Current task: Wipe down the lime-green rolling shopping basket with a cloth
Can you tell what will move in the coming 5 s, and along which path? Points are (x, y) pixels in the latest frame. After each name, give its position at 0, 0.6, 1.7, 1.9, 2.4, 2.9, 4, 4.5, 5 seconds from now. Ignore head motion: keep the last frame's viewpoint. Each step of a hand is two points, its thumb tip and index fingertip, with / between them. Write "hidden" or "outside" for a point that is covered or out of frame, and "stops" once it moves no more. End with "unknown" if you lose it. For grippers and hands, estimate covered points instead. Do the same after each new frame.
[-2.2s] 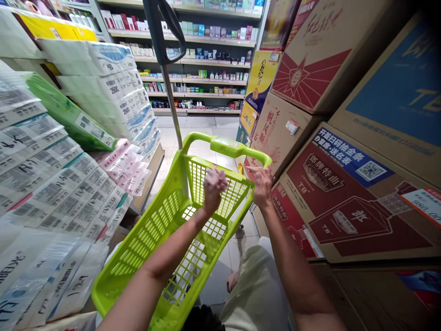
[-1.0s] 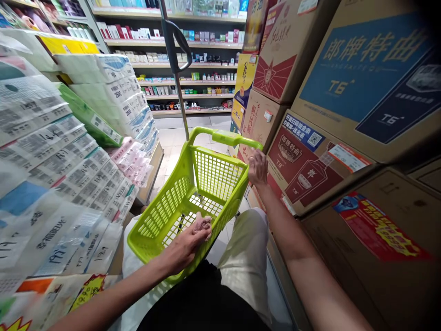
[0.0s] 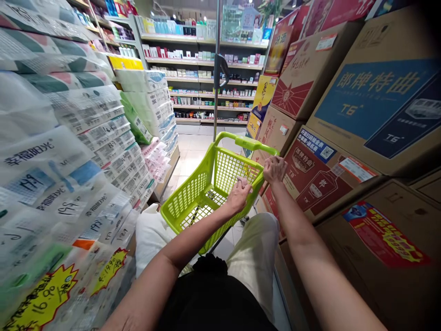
lime-green rolling shopping basket: (214, 191) (222, 177) (225, 176) (221, 176) (216, 176) (218, 176) (216, 181) stops
pale pink wiping cloth: (243, 185) (246, 174) (234, 176) (244, 173) (238, 173) (224, 180) (205, 187) (181, 196) (182, 196)
left hand: (243, 197)/(251, 189) (247, 187)/(254, 174) (234, 180)/(239, 172) (244, 180)/(250, 170) (235, 183)/(244, 174) (224, 187)/(232, 180) (203, 196)/(214, 184) (184, 206)/(190, 189) (188, 204)/(192, 185)
right hand: (266, 162)/(263, 163) (270, 164)/(267, 164) (263, 166)/(264, 168) (262, 166)/(263, 167) (259, 166)/(259, 165) (258, 164)/(261, 165) (239, 174)/(246, 168) (242, 173)/(248, 172) (237, 175)/(244, 174)

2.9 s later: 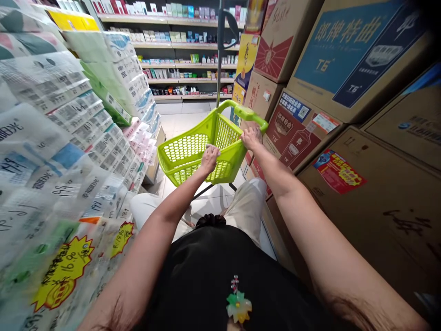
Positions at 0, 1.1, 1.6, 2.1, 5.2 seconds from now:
lime-green rolling shopping basket: (205, 149) (204, 153) (205, 155) (204, 156) (195, 158)
pale pink wiping cloth: (212, 152) (194, 160) (172, 171) (173, 170) (221, 143)
left hand: (212, 158)/(219, 150) (193, 168)/(202, 157) (176, 179)/(180, 163) (180, 177)/(181, 159) (223, 151)/(227, 146)
right hand: (241, 133)/(244, 134) (225, 144)/(231, 138) (227, 143)/(233, 142) (223, 144)/(229, 143) (244, 133)/(235, 134)

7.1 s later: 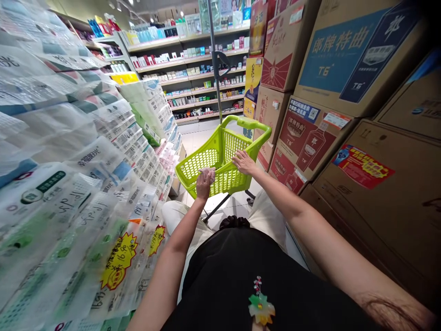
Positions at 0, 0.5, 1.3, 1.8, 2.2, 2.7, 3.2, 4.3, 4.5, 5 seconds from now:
pale pink wiping cloth: (207, 175) (223, 175) (211, 183) (223, 174) (226, 180) (223, 188) (216, 188) (205, 180) (198, 181) (199, 184)
left hand: (209, 178)/(212, 172) (219, 184)/(223, 181) (209, 192)/(212, 190) (222, 181)/(225, 178) (227, 185)/(228, 185) (226, 187)/(228, 186) (222, 189)/(224, 189) (203, 189)/(206, 178) (200, 189)/(200, 179) (193, 183)/(189, 174)

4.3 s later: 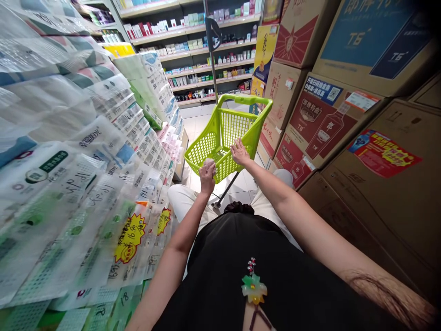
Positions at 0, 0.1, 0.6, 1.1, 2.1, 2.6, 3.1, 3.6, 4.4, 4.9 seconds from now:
pale pink wiping cloth: (208, 165) (201, 166) (202, 169) (199, 171) (203, 166) (205, 166) (210, 169) (193, 165) (196, 172) (201, 173)
left hand: (206, 174)/(209, 163) (203, 174)/(203, 164) (196, 168)/(192, 159) (206, 174)/(201, 167) (212, 166)/(213, 164) (212, 170)/(213, 164) (216, 175)/(217, 166) (200, 169)/(198, 162) (197, 168)/(196, 166) (201, 169)/(201, 168)
right hand: (230, 148)/(229, 146) (230, 149)/(228, 147) (230, 149)/(229, 146) (230, 149)/(229, 147) (227, 153)/(226, 151) (230, 152)/(229, 153) (234, 152)/(231, 153) (234, 153)/(233, 155) (237, 153)/(235, 154) (239, 152)/(236, 153)

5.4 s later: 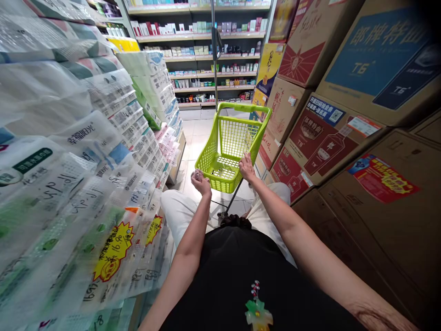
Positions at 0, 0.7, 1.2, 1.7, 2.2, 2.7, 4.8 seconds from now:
pale pink wiping cloth: (198, 177) (215, 180) (213, 180) (225, 184) (228, 186) (227, 183) hidden
left hand: (202, 175)/(198, 172) (217, 179)/(213, 176) (217, 181)/(213, 178) (232, 192)/(234, 185) (232, 190)/(233, 183) (229, 190)/(221, 174) unknown

